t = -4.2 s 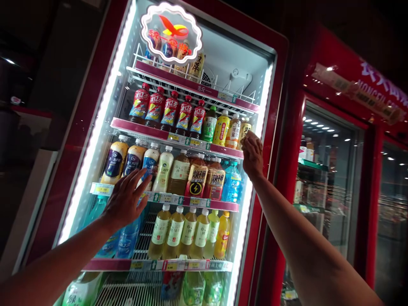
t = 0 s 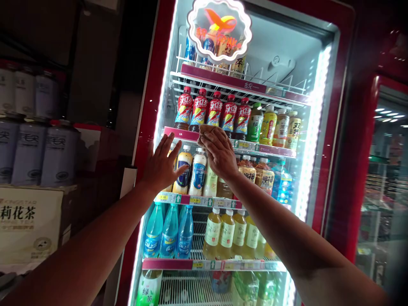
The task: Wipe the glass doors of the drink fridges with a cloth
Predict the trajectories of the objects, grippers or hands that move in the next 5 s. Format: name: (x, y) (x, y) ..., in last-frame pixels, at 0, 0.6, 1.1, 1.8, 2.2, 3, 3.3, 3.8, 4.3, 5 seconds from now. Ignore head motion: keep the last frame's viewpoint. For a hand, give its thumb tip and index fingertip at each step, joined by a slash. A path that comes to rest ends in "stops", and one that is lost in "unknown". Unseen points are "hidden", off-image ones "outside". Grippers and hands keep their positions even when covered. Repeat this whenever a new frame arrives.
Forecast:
brown cleaning cloth: (209, 132) (188, 129) (178, 125) (161, 134) (175, 135) (228, 142) (239, 147) (271, 149) (295, 155) (317, 160)
left hand: (185, 164)/(182, 142) (181, 164)/(175, 142) (173, 169)/(173, 149) (173, 183)/(165, 170) (168, 179)/(164, 171) (191, 173)/(187, 156) (204, 175)/(207, 154) (217, 177)/(211, 157) (216, 180)/(216, 157) (220, 182)/(212, 158)
right hand: (205, 147)/(197, 136) (187, 144)/(178, 135) (173, 143)/(164, 133) (163, 154)/(151, 143) (172, 158)/(163, 147) (217, 162)/(213, 149) (231, 166)/(226, 154) (258, 166)/(258, 153) (285, 169)/(283, 156) (304, 174)/(303, 161)

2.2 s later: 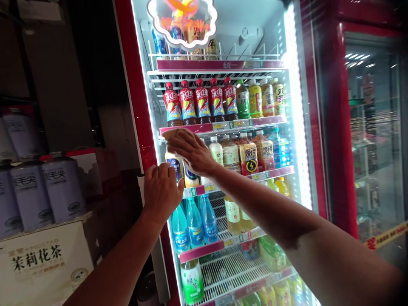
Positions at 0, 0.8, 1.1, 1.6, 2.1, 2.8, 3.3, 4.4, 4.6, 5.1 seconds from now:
brown cleaning cloth: (173, 134) (225, 126) (236, 127) (264, 121) (286, 119) (306, 118) (305, 128) (290, 131) (282, 139) (274, 137)
left hand: (181, 176)/(175, 171) (200, 165)/(191, 150) (212, 163)/(209, 142) (224, 161)/(213, 145) (224, 164)/(217, 143) (228, 164)/(214, 145) (228, 164)/(212, 145) (225, 168)/(211, 149) (224, 169)/(213, 150) (219, 171)/(218, 152)
right hand: (177, 156)/(165, 149) (220, 147)/(213, 136) (233, 147)/(226, 137) (257, 139)/(254, 128) (281, 135)/(276, 124) (298, 135)/(295, 123) (298, 144)/(294, 133) (282, 149)/(280, 136) (280, 154)/(276, 142) (272, 152)/(272, 136)

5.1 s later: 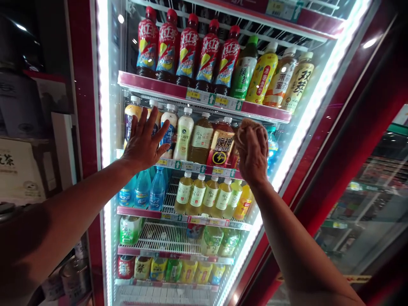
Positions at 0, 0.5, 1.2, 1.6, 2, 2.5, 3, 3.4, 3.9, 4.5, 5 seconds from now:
brown cleaning cloth: (249, 130) (240, 118) (206, 121) (194, 115) (185, 106) (161, 99) (138, 109) (123, 105) (120, 90) (112, 110) (126, 109)
left hand: (169, 146)/(170, 122) (160, 147)/(168, 125) (155, 151)/(160, 133) (151, 155)/(145, 127) (151, 154)/(148, 129) (146, 156)/(128, 122) (138, 157)/(131, 135) (136, 156)/(120, 134) (134, 157)/(87, 122) (130, 154)/(82, 124) (130, 158)/(85, 125)
right hand: (240, 148)/(246, 128) (226, 140)/(223, 130) (201, 141)/(192, 127) (192, 140)/(181, 123) (185, 131)/(173, 113) (163, 127)/(147, 108) (139, 130)/(128, 119) (125, 128)/(114, 117) (120, 120)/(109, 106) (117, 133)/(103, 120) (124, 134)/(115, 123)

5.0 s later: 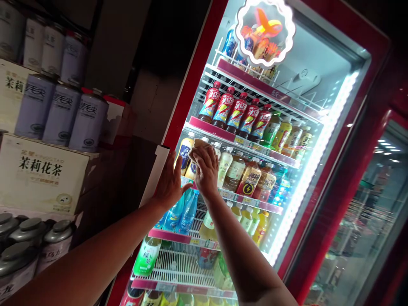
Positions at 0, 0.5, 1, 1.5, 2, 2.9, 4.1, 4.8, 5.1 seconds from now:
brown cleaning cloth: (202, 147) (194, 155) (215, 163) (244, 162) (247, 167) (263, 173) (281, 178) (289, 185) (297, 188)
left hand: (193, 184)/(180, 157) (193, 184)/(183, 159) (191, 183)/(192, 163) (190, 183)/(194, 164) (189, 183)/(194, 165) (187, 181)/(194, 164) (237, 188)/(252, 175) (240, 189)/(247, 175) (240, 189)/(247, 175)
right hand: (195, 165)/(189, 155) (194, 173)/(187, 163) (211, 177)/(208, 165) (234, 178)/(240, 168) (242, 182)/(248, 173) (255, 187)/(262, 179) (273, 191)/(274, 182) (283, 197)/(287, 187) (290, 199)/(296, 191)

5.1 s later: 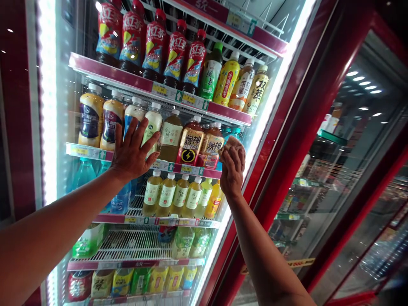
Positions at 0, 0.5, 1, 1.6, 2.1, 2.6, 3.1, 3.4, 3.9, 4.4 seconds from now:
brown cleaning cloth: (233, 145) (242, 157) (250, 161) (230, 172) (228, 163) (218, 160) (197, 159) (192, 154) (179, 153) (175, 142)
left hand: (158, 154)/(160, 133) (159, 156)/(159, 134) (158, 155)/(159, 135) (156, 161)/(163, 152) (156, 173)/(163, 158) (153, 179)/(160, 160) (145, 175)/(152, 164) (142, 176)/(151, 164) (134, 177)/(140, 162) (126, 176)/(131, 157)
right hand: (229, 161)/(229, 148) (235, 169)/(235, 157) (237, 176)/(240, 165) (222, 184)/(221, 176) (217, 178)/(216, 168) (209, 175)/(208, 164) (193, 174)/(188, 162) (188, 172)/(183, 159) (177, 170)/(167, 158) (171, 161)/(162, 147)

